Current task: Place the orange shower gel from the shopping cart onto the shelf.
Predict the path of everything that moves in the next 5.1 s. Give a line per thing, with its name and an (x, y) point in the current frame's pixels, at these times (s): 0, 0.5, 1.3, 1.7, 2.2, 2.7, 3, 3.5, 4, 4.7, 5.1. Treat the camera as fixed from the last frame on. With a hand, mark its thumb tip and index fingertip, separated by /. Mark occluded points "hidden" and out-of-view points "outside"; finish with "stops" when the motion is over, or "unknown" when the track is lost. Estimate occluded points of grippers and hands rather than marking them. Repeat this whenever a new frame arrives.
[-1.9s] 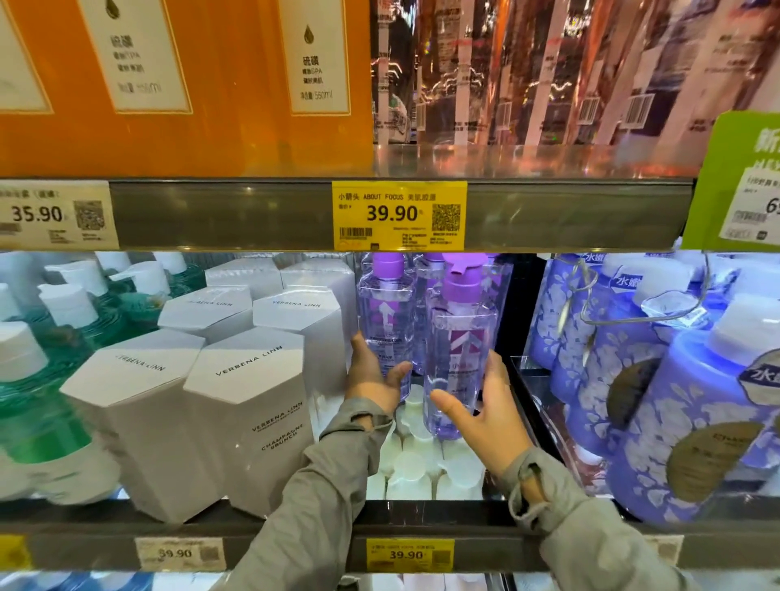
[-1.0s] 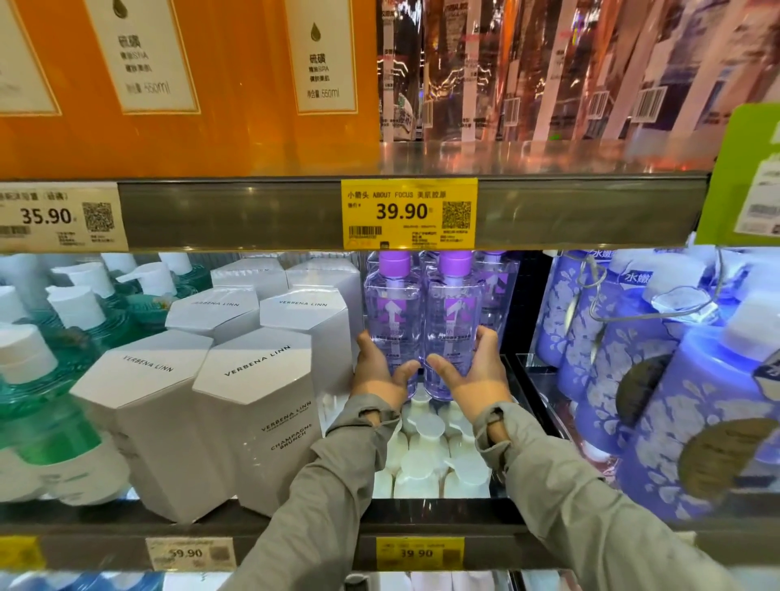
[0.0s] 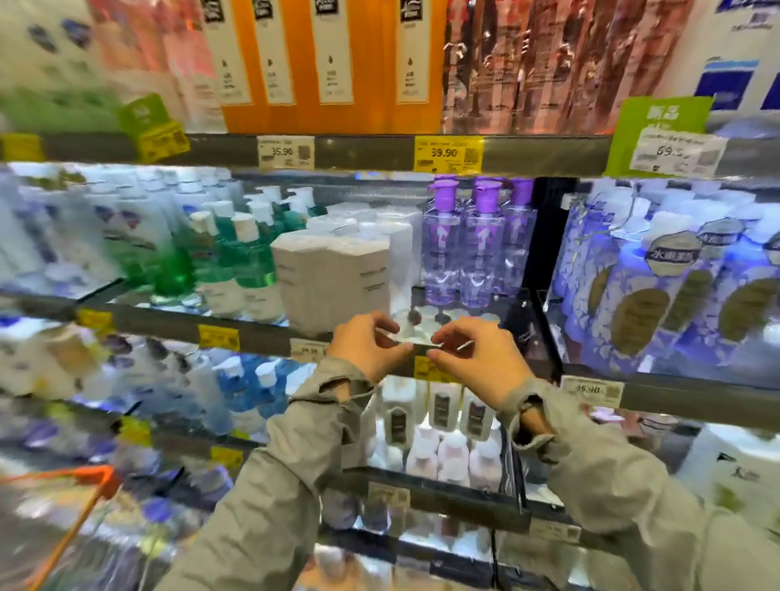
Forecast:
left hand: (412, 344)/(397, 332) (170, 439)/(158, 429) outside outside outside outside outside outside outside outside outside
right hand: (426, 352)/(430, 343) (204, 438)/(199, 425) outside outside outside outside outside outside outside outside outside

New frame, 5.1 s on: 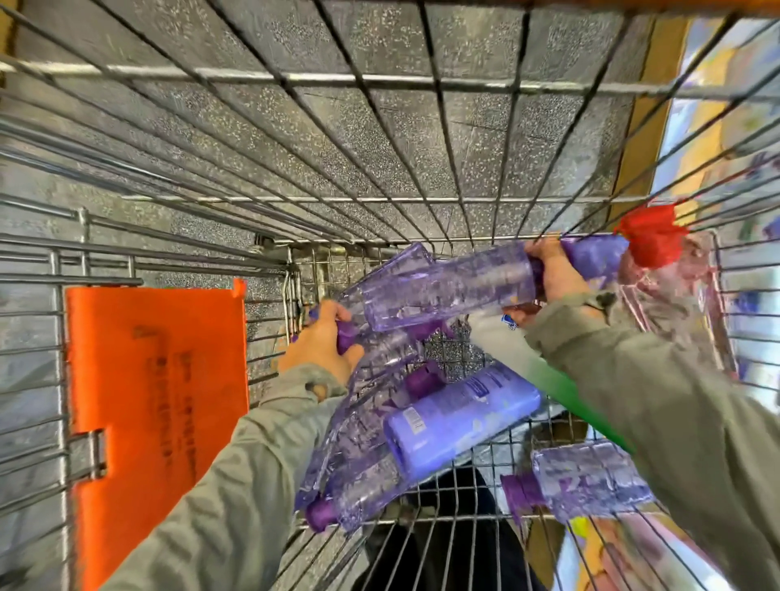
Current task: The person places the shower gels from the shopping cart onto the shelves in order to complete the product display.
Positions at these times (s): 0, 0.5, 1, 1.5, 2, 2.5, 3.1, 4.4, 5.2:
clear purple pump bottle: (325, 420) (308, 413) (234, 468) hidden hidden hidden hidden hidden hidden
clear purple pump bottle: (453, 286) (426, 306) (465, 400) hidden hidden hidden hidden hidden hidden
left hand: (359, 343)/(349, 317) (320, 329)/(313, 315) (278, 310)/(259, 309) unknown
right hand: (521, 246)/(524, 256) (505, 236)/(500, 270) (511, 314)/(521, 321) unknown

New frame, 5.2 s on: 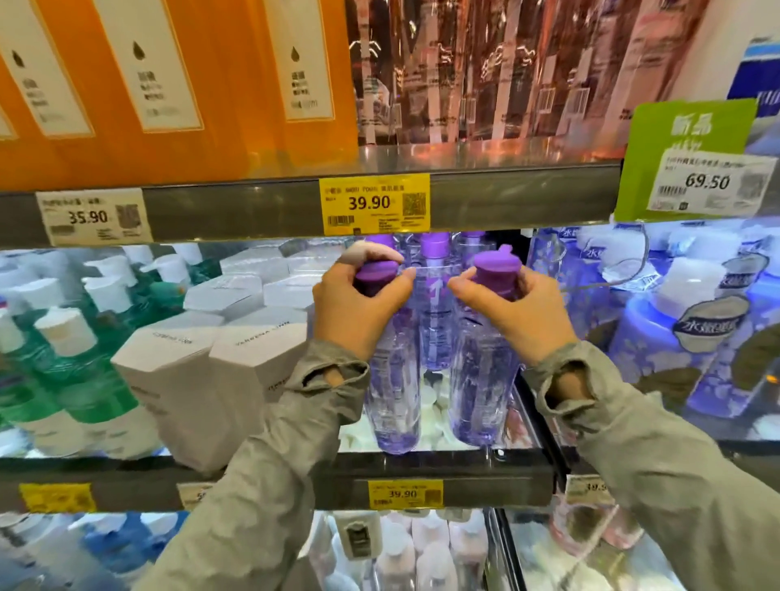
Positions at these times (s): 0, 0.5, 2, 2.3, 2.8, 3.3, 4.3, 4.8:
clear purple pump bottle: (391, 363) (393, 368) (393, 364) (392, 366) (396, 361) (393, 355) (411, 352) (420, 344)
clear purple pump bottle: (485, 353) (487, 361) (484, 371) (484, 367) (483, 364) (485, 357) (494, 326) (484, 306)
left hand: (418, 266)/(403, 262) (423, 314)/(367, 273) (429, 395)/(380, 350) (431, 402)/(379, 356) (418, 402)/(382, 347) (427, 398)/(383, 349) (441, 398)/(393, 341) (451, 389)/(398, 338)
right hand: (449, 285)/(460, 280) (465, 318)/(484, 277) (461, 404)/(496, 352) (460, 402)/(492, 354) (466, 400)/(498, 339) (450, 390)/(496, 340) (480, 372)/(499, 332) (471, 337)/(495, 304)

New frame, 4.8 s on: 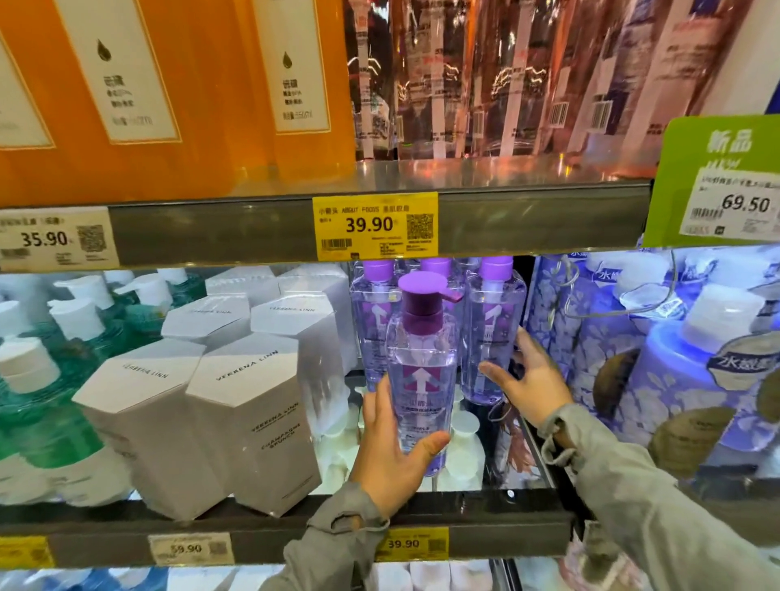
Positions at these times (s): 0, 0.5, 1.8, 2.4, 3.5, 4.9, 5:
clear purple pump bottle: (423, 375) (423, 375) (374, 349) (379, 361) hidden hidden hidden
left hand: (458, 425)/(398, 366) (454, 429)/(404, 366) (393, 397)/(354, 360) (402, 462)/(381, 410) unknown
right hand: (476, 364)/(500, 327) (479, 362)/(497, 339) (431, 444)/(428, 417) (430, 463)/(432, 445) unknown

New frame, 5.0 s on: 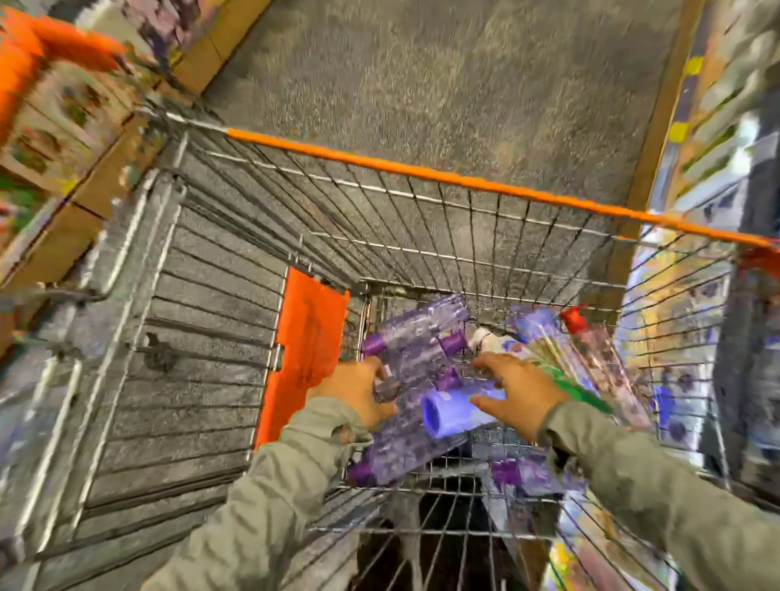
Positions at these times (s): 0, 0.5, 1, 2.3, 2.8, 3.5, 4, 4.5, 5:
clear purple pump bottle: (417, 324) (417, 324) (420, 326) (422, 322) (404, 308) (375, 360) (299, 405) outside hidden
clear purple pump bottle: (420, 357) (420, 357) (418, 358) (425, 359) (439, 344) (495, 391) outside hidden hidden
left hand: (393, 405)/(382, 380) (389, 364)/(379, 337) (379, 359)/(373, 334) (393, 355)/(390, 329) (418, 311)/(417, 298) (394, 329)/(394, 300) (287, 403)/(326, 377) unknown
right hand: (471, 394)/(471, 358) (462, 367)/(459, 346) (458, 358)/(441, 327) (454, 370)/(446, 351) (464, 358)/(469, 345) (507, 358)/(506, 338) (721, 472)/(731, 463) unknown

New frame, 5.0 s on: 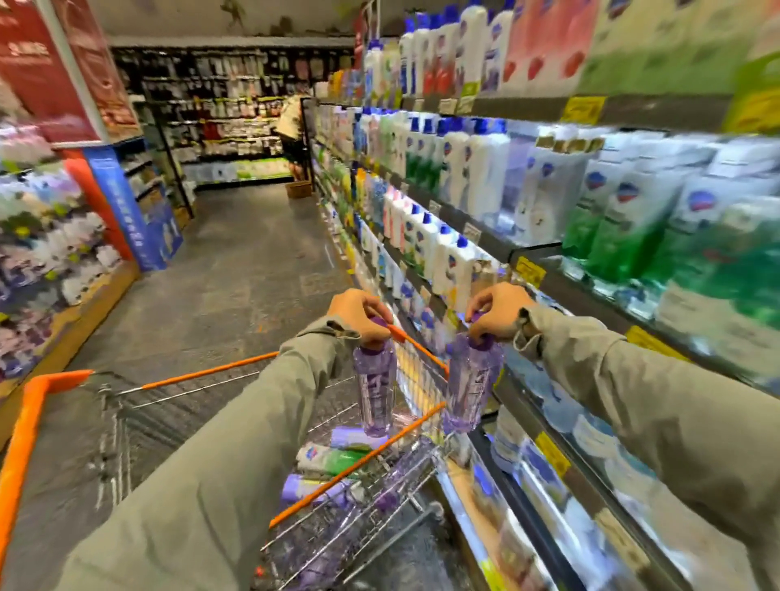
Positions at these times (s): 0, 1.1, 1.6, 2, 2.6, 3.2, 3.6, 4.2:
clear purple pump bottle: (374, 380) outside hidden hidden outside hidden outside outside
left hand: (381, 334)/(387, 326) outside unknown

